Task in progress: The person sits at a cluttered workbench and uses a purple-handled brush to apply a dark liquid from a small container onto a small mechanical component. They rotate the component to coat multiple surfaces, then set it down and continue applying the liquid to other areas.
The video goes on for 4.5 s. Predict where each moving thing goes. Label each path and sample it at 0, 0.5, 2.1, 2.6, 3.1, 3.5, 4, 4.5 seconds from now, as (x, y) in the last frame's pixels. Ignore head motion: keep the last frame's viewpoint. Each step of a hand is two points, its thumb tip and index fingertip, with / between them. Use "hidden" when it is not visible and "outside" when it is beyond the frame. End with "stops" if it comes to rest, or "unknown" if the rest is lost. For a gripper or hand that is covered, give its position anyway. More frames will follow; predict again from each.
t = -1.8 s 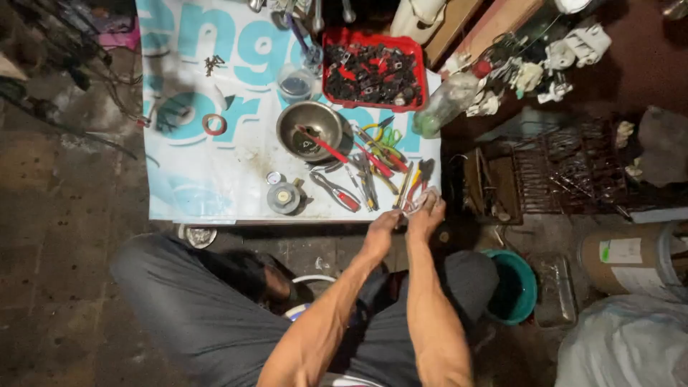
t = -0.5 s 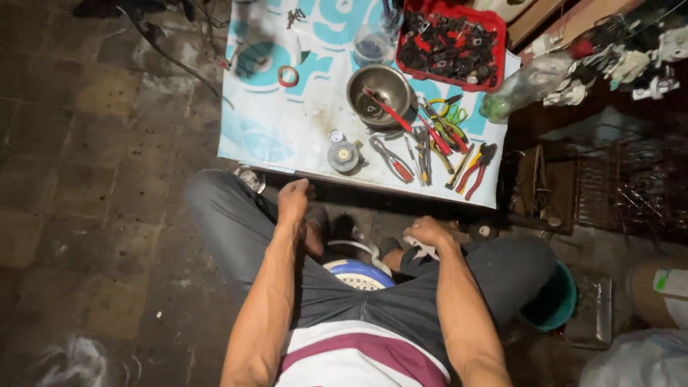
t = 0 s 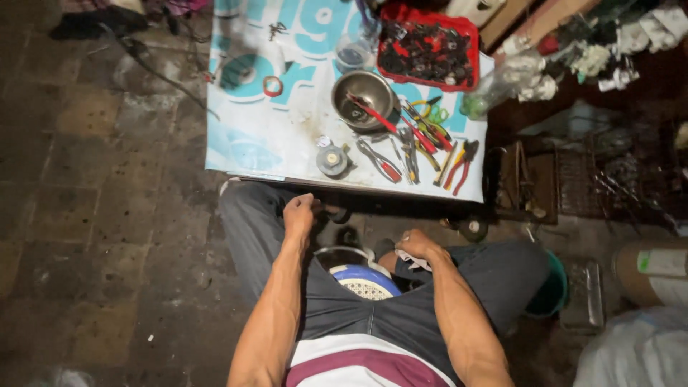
pinkish cloth rag: (413, 260) (419, 263) hidden hidden (427, 211) (441, 147) (377, 205) (420, 159)
right hand: (395, 248)/(400, 247) (401, 247)/(407, 246) (335, 218)/(346, 211) unknown

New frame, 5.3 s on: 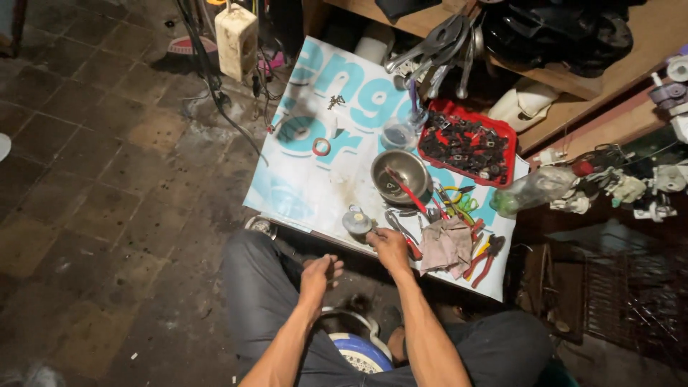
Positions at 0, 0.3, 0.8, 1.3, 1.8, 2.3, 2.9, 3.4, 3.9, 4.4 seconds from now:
grey and yellow gas regulator with gauge: (357, 223) (370, 237) (384, 253) (378, 242) (386, 268) (399, 271) (405, 278) (395, 273) (383, 269) (391, 293)
left hand: (329, 257)/(336, 257) (357, 244)/(357, 237) (380, 267)/(375, 247) (376, 262)/(369, 247) (377, 275)/(375, 260) (373, 280)/(379, 266) (379, 288)/(375, 318) (372, 295)/(370, 316) (368, 294)/(360, 308) (380, 312)/(364, 315)
right hand: (368, 235)/(371, 232) (380, 251)/(378, 256) (390, 269)/(384, 275) (390, 265)/(383, 282) (412, 261)/(378, 268) (409, 281)/(400, 249) (394, 308)/(413, 252) (397, 309)/(405, 253) (404, 292)/(403, 255) (402, 288)/(400, 277)

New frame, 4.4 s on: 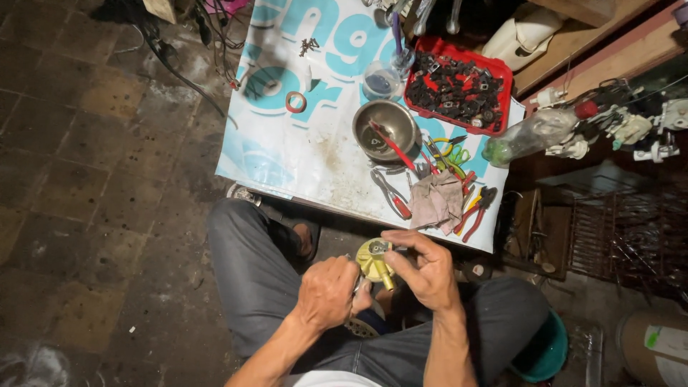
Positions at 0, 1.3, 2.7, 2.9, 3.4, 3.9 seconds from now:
grey and yellow gas regulator with gauge: (375, 262) (333, 200) (307, 171) (307, 172) (305, 170) (301, 164)
left hand: (366, 280)/(350, 283) (306, 203)/(317, 218) (282, 180)/(291, 195) (284, 181)/(292, 196) (281, 178)/(290, 197) (278, 174)/(288, 191)
right hand: (389, 253)/(386, 242) (400, 176)/(396, 179) (386, 82)/(396, 77) (386, 82)/(394, 82) (388, 86)/(400, 82) (400, 85)/(410, 88)

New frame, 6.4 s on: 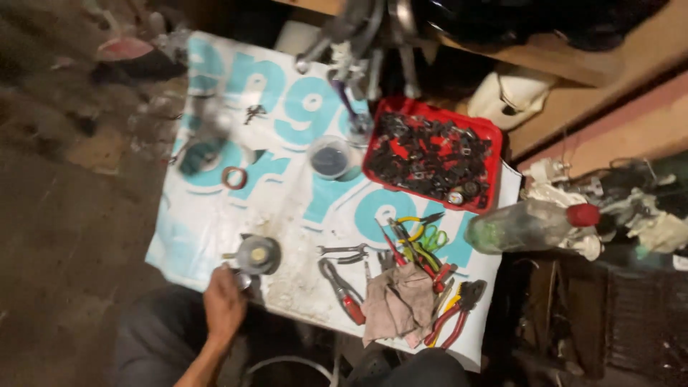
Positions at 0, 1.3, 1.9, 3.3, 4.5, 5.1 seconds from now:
small clear tub of dark liquid: (330, 160) (318, 171) (329, 177) (315, 170) (288, 173) (288, 173)
clear round plastic lid: (330, 158) (323, 170) (341, 177) (328, 183) hidden hidden
left hand: (223, 270)/(233, 286) (303, 207)/(282, 149) (313, 181)/(294, 148) (320, 184)/(304, 157) (231, 295)/(225, 280) (241, 283)/(242, 283)

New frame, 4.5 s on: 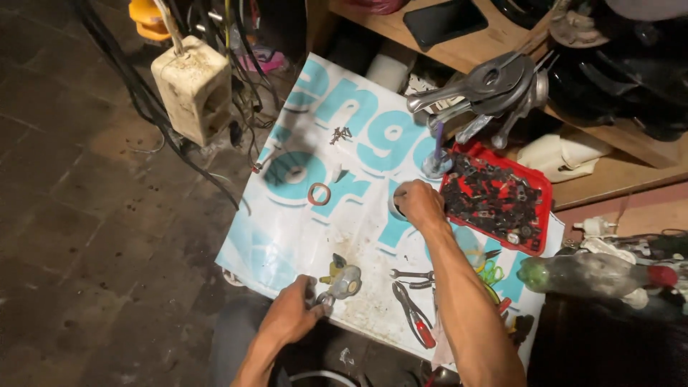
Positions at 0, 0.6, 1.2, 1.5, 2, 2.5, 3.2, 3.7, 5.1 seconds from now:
grey and yellow gas regulator with gauge: (343, 282) (342, 278) (349, 251) (348, 248) (348, 244) (347, 242) (349, 243) (345, 239) (346, 238)
left hand: (329, 308)/(315, 292) (330, 296)/(327, 296) (331, 266)/(339, 279) (331, 263)/(338, 271) (331, 260)/(337, 268) (330, 259)/(336, 267) (334, 259)/(339, 262) (334, 260)/(336, 255) (329, 256)/(334, 257)
right hand: (400, 197)/(396, 198) (407, 195)/(408, 193) (426, 198)/(425, 200) (426, 201)/(431, 203) (421, 196)/(423, 200) (418, 205)/(419, 207) stops

